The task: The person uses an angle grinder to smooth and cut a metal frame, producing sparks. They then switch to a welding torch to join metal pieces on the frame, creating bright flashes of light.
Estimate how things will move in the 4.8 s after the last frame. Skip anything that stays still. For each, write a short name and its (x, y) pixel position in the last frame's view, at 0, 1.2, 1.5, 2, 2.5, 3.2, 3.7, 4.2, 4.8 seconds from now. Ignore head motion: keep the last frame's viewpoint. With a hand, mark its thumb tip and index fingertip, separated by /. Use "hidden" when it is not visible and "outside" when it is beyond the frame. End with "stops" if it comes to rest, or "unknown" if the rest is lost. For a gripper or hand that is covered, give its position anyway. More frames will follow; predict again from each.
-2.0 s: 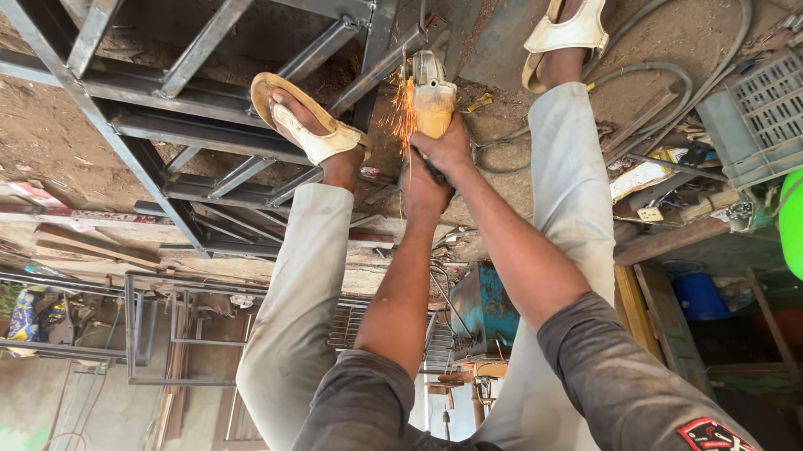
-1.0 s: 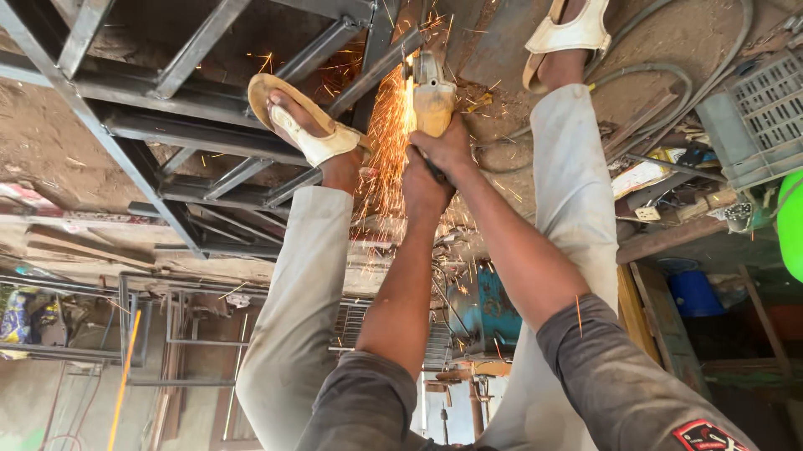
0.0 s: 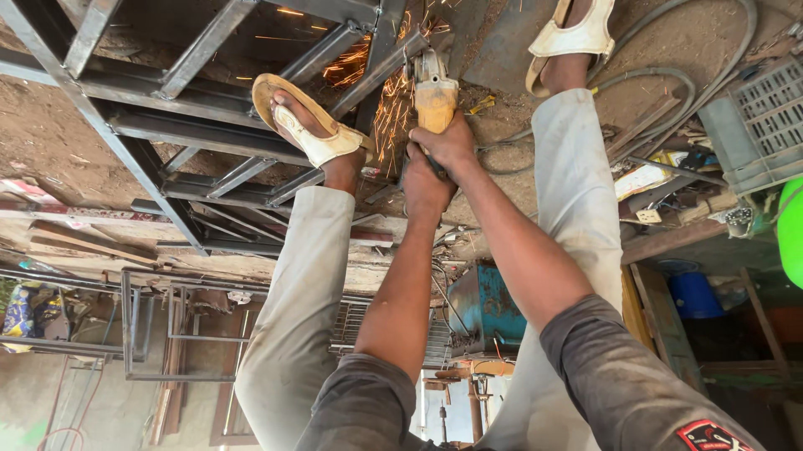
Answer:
yellow angle grinder: (435, 110) (429, 97) (428, 99) (497, 117) (476, 95) (469, 109) (448, 116) (424, 113) (420, 108)
welded steel tube frame: (228, 132) (228, 132) (228, 132) (228, 132) (245, 159) (249, 163) (255, 201) stops
left hand: (458, 170)/(421, 148) (453, 156)/(414, 131) (451, 157)/(406, 128) (416, 151)/(401, 130) (327, 83)/(320, 61) (329, 97)/(323, 55) (436, 168)/(388, 146) (465, 157)/(418, 144) (463, 157)/(408, 138)
right hand: (416, 133)/(440, 116) (413, 122)/(433, 104) (410, 122)/(425, 107) (471, 135)/(484, 108) (457, 126)/(464, 77) (454, 139)/(461, 97) (439, 142)/(446, 98) (419, 146)/(424, 110) (418, 137)/(425, 105)

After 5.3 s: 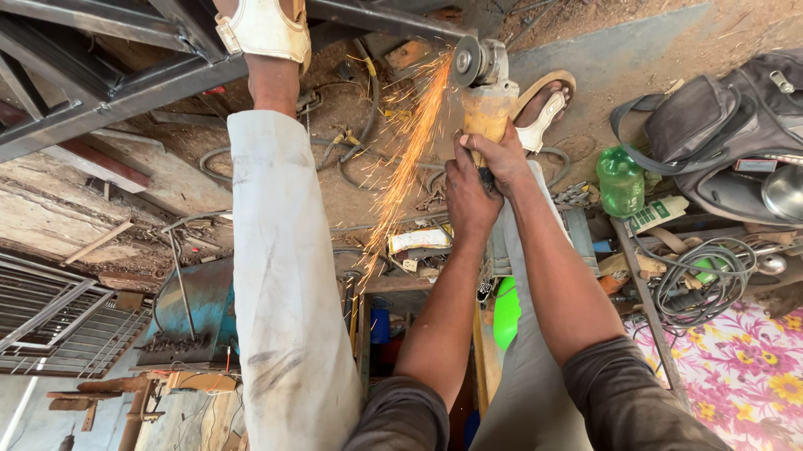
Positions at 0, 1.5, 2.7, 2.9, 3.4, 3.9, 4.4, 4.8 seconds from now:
yellow angle grinder: (486, 113) (480, 115) (487, 102) (485, 101) (480, 112) (483, 113) (478, 125) (508, 152)
left hand: (497, 184)/(453, 135) (494, 182)/(449, 137) (494, 177)/(456, 127) (494, 178)/(457, 128) (493, 178)/(453, 134) (491, 185)/(449, 136) (490, 187)/(446, 143) (488, 202)/(472, 161)
right hand: (467, 139)/(477, 114) (460, 139)/(471, 115) (467, 130)/(476, 107) (465, 128)/(474, 104) (462, 134)/(471, 114) (461, 138)/(468, 119) (456, 146)/(466, 124) (491, 167)/(496, 142)

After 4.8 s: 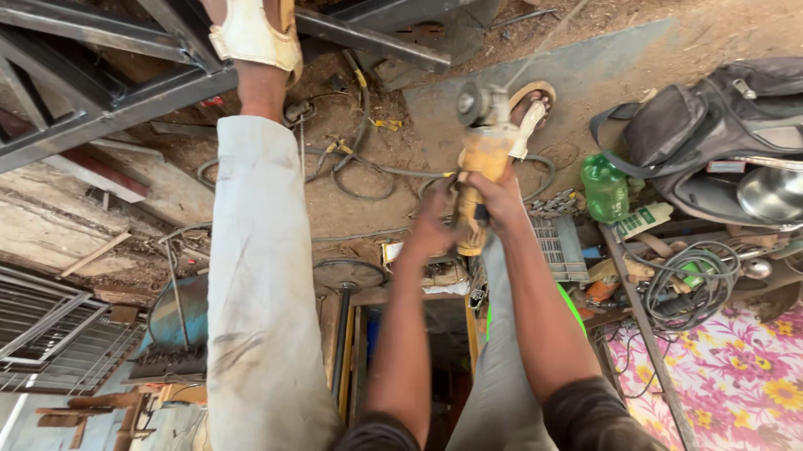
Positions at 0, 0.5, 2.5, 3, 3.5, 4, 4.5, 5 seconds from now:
yellow angle grinder: (483, 163) (518, 158) (471, 129) (469, 126) (466, 125) (466, 126) (465, 129) (463, 122)
welded steel tube frame: (132, 60) (179, 87) hidden hidden hidden (385, 67) stops
left hand: (467, 211)/(451, 172) (356, 37)/(342, 38) unknown
right hand: (467, 177)/(472, 154) (502, 180)/(505, 152) (459, 148)/(463, 122) (457, 144)/(461, 119) (453, 143)/(460, 121) (454, 143)/(462, 120) (454, 142)/(459, 123) (449, 139)/(455, 122)

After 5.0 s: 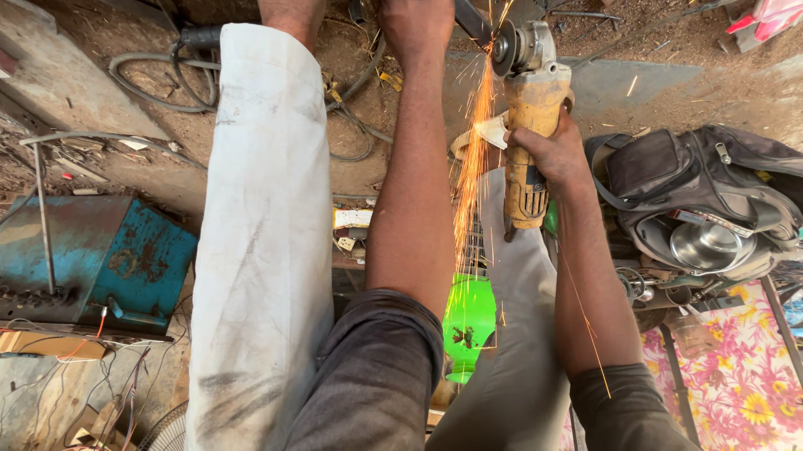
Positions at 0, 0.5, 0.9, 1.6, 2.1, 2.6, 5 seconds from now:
yellow angle grinder: (532, 120) (530, 128) (528, 128) (532, 114) (526, 121) (516, 136) (600, 190)
right hand: (512, 135)/(518, 116) (512, 138)/(518, 116) (513, 140)/(515, 125) (518, 123)/(520, 105) (510, 132)/(514, 113) (502, 151)/(513, 135) (586, 204)/(583, 182)

